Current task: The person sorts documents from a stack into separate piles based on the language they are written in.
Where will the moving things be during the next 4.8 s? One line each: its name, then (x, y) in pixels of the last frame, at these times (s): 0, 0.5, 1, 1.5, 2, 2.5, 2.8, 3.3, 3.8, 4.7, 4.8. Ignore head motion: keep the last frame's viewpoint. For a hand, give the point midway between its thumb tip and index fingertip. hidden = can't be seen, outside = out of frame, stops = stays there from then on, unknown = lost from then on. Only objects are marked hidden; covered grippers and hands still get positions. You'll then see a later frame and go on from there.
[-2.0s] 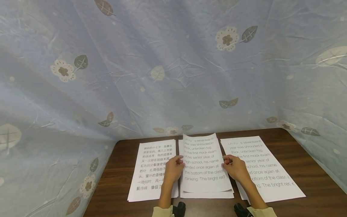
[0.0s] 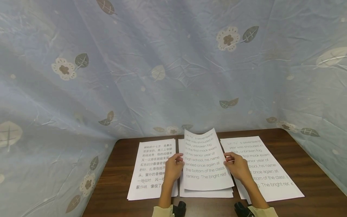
white sheet with English text: (204, 159) (208, 159) (216, 160) (223, 160) (228, 160) (234, 161) (239, 161) (246, 162) (253, 163) stops
left hand: (183, 158) (186, 158) (194, 159) (201, 159) (206, 160) (211, 160) (216, 161) (223, 161) (230, 162) stops
right hand: (224, 158) (228, 158) (236, 160) (244, 160) (249, 161) (255, 160) (260, 161) (267, 161) (275, 161) (278, 164) (278, 164)

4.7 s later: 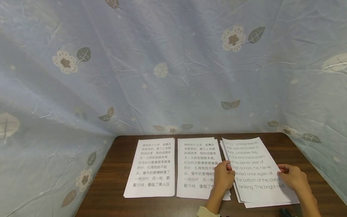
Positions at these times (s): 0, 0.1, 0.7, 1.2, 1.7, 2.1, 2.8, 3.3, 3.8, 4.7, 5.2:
left hand: (231, 165) (232, 166) (231, 166) (224, 165) (208, 164) (197, 162) (182, 160) (179, 160) stops
right hand: (278, 168) (278, 169) (279, 169) (270, 163) (252, 162) (240, 161) (225, 162) (222, 163) stops

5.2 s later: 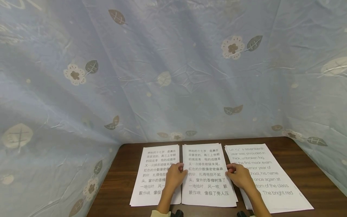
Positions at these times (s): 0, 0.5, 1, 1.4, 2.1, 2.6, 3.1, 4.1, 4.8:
white sheet with Chinese text: (206, 172) (206, 172) (205, 171) (200, 170) (189, 170) (181, 171) (174, 171) (162, 172) (159, 173)
left hand: (185, 167) (185, 167) (183, 166) (178, 165) (167, 165) (159, 167) (153, 167) (141, 168) (139, 169)
right hand: (226, 169) (226, 168) (225, 167) (221, 166) (209, 165) (201, 166) (194, 166) (181, 168) (179, 168)

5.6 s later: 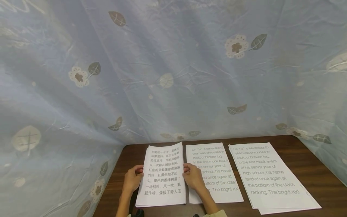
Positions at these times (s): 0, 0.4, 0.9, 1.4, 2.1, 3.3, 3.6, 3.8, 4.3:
left hand: (143, 169) (142, 169) (143, 168) (153, 167) (169, 164) (188, 163) (187, 164) stops
right hand: (183, 169) (184, 169) (186, 169) (198, 166) (214, 163) (231, 164) (232, 165) (232, 164) (230, 167)

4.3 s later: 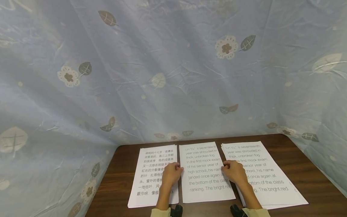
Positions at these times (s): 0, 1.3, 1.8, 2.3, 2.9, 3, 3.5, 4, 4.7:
white sheet with English text: (203, 170) (202, 170) (202, 169) (203, 169) (204, 169) (205, 169) (208, 168) (215, 168) (225, 169)
left hand: (181, 165) (181, 166) (181, 165) (180, 164) (182, 164) (182, 164) (185, 164) (192, 165) (201, 165)
right hand: (222, 165) (222, 165) (221, 165) (221, 165) (223, 165) (223, 165) (227, 164) (235, 164) (244, 163)

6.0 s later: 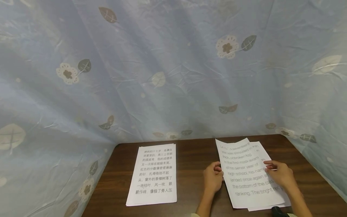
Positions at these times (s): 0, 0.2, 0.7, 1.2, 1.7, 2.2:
white sheet with English text: (245, 171) (247, 171) (252, 172) stops
left hand: (221, 167) (224, 166) (229, 168) stops
right hand: (264, 165) (267, 165) (273, 165) stops

